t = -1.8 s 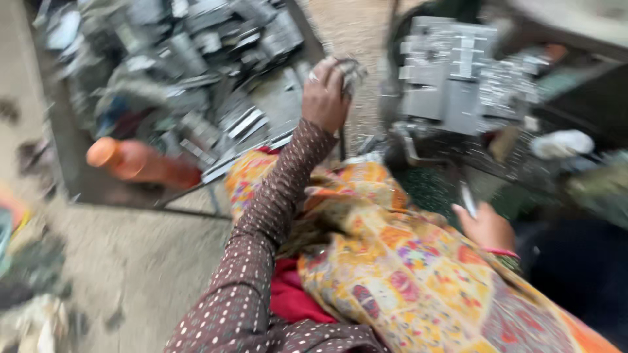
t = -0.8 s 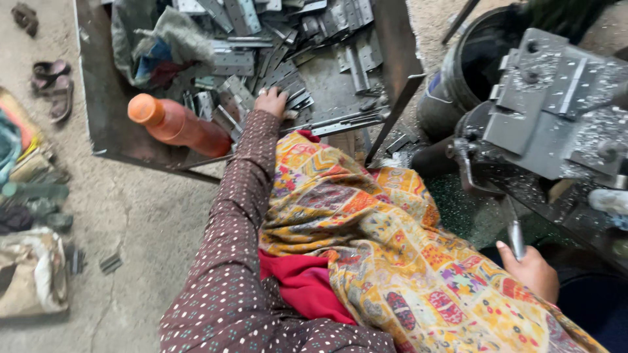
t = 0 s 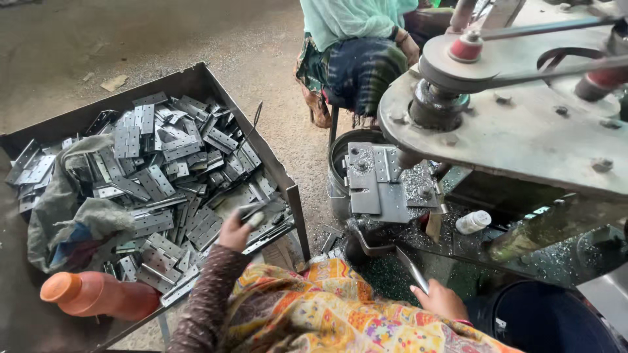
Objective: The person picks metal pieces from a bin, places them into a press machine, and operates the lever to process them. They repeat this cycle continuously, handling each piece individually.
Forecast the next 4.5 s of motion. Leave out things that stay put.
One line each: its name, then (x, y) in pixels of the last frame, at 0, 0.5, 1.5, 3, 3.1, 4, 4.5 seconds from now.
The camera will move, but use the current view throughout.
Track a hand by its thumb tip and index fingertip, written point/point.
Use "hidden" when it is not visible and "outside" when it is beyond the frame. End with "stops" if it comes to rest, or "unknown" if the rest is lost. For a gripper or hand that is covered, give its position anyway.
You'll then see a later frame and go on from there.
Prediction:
metal press lever: (411, 269) (417, 270) (415, 266) (416, 282) (413, 284) (422, 277) (416, 279)
steel hinge: (253, 210) (381, 196) (393, 195) (397, 187) (396, 188) (395, 171) (395, 169)
left hand: (256, 219)/(255, 207) (381, 221)/(388, 201) (401, 218)/(392, 209) (396, 209)/(392, 204) (395, 208)/(392, 201) (394, 200)/(392, 194) (395, 195)/(393, 194)
right hand: (413, 286)/(429, 291) (417, 287)/(435, 292) (420, 289)/(438, 294) (415, 303)/(427, 305) (415, 301)/(427, 302) (423, 295)/(437, 300) (416, 298)/(429, 299)

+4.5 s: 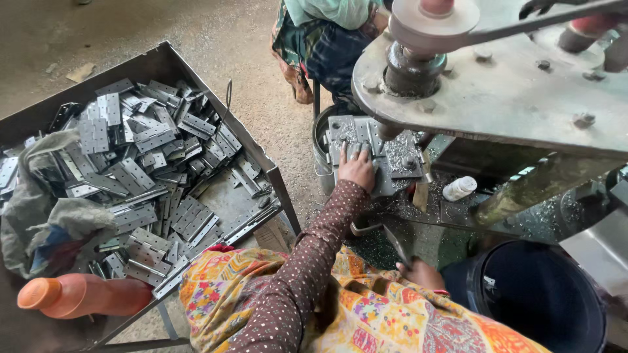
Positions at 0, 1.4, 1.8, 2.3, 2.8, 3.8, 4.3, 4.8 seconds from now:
steel hinge: (368, 137) (371, 170) (371, 165) (367, 166) (369, 163) (371, 156) (368, 141) (365, 132)
left hand: (370, 164)/(368, 163) (378, 196)/(366, 173) (378, 184)/(368, 167) (375, 183)/(367, 167) (375, 181)/(367, 166) (371, 180)/(368, 174) (367, 171)/(365, 166) (367, 160)/(364, 158)

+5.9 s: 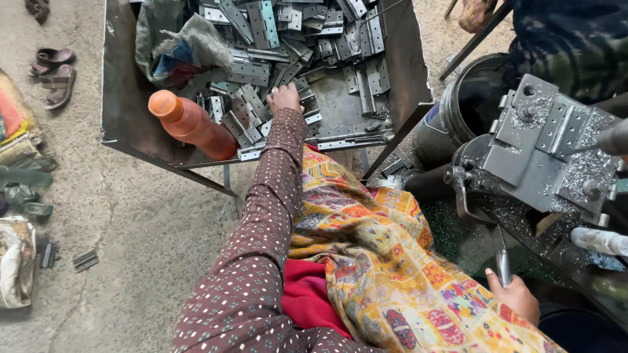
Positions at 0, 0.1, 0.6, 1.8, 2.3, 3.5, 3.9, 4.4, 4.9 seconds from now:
metal press lever: (501, 257) (500, 255) (498, 253) (508, 250) (487, 255) (491, 250) (494, 251) (500, 249) (514, 254)
steel hinge: (297, 94) (296, 97) (323, 84) (548, 167) (559, 165) (575, 139) (582, 132) (576, 140) (554, 183)
left hand: (296, 103)/(293, 90) (298, 108)/(296, 94) (326, 87)/(316, 78) (539, 188)/(542, 165) (540, 187)/(543, 170) (541, 171)/(540, 163) (552, 160)/(549, 156) (550, 173)/(550, 163) (557, 195)/(559, 190)
right hand: (487, 271)/(499, 289) (487, 271)/(497, 290) (486, 267)/(499, 280) (499, 270)/(514, 283) (480, 268)/(487, 279) (477, 268)/(484, 275) (484, 269)/(494, 279) (491, 270)/(501, 280) (504, 270)/(513, 283)

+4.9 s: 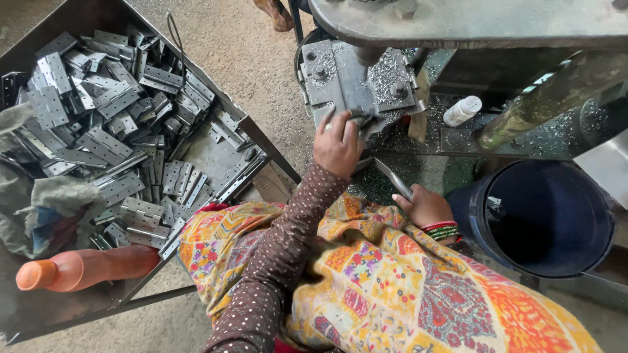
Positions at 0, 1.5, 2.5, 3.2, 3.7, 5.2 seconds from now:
steel hinge: (351, 119) (355, 102) (358, 93) (353, 78) (354, 69) (354, 62)
left hand: (361, 125)/(357, 121) (361, 123)/(354, 105) (356, 114)/(353, 102) (353, 108)/(349, 97) (351, 103)/(352, 90) (174, 187)/(154, 180)

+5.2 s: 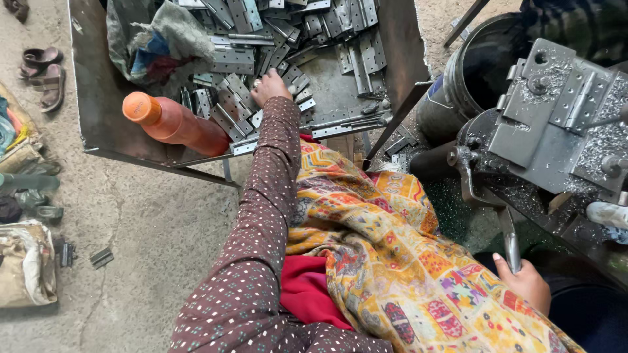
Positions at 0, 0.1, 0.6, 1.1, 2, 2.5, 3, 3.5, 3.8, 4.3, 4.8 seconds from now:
metal press lever: (508, 236) (507, 236) (507, 234) (506, 234) (506, 235) (511, 236) (522, 235) (485, 239) (498, 233) (489, 237) (495, 238)
steel hinge: hidden hidden (292, 82) (292, 76) (496, 95) (563, 149) (570, 140) (567, 147) (573, 143) (569, 143) (574, 133)
left hand: (285, 94)/(273, 74) (282, 90)/(272, 73) (297, 94)/(284, 75) (296, 91)/(296, 65) (491, 111)/(517, 91) (531, 178)/(548, 150) (547, 169)/(546, 151) (547, 177)/(555, 155) (544, 176)/(549, 158) (542, 175)/(542, 161) (556, 163)/(555, 147)
right hand: (494, 256)/(506, 277) (494, 257)/(507, 276) (494, 254)/(506, 273) (494, 254)/(505, 273) (498, 252)/(509, 266) (501, 254)/(515, 267) (511, 254)/(530, 268) (479, 252)/(488, 262) (490, 257)/(502, 266) (478, 252)/(489, 256) (488, 252)/(497, 262)

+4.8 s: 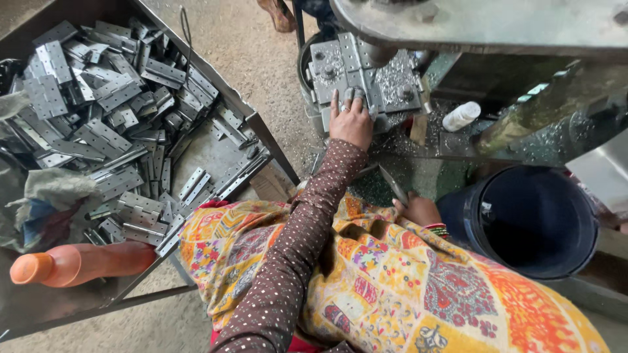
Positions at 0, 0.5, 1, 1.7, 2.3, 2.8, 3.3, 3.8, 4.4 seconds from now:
steel hinge: (364, 88) (363, 87) (365, 78) (364, 65) (363, 80) (368, 101) (350, 98) (363, 103) (367, 97)
left hand: (368, 113)/(363, 103) (366, 116)/(361, 112) (363, 107)/(361, 99) (364, 98)/(363, 95) (369, 115)/(365, 108) (372, 114)/(368, 108) (361, 122)/(341, 111) (371, 131)/(366, 122) (368, 118)/(364, 109)

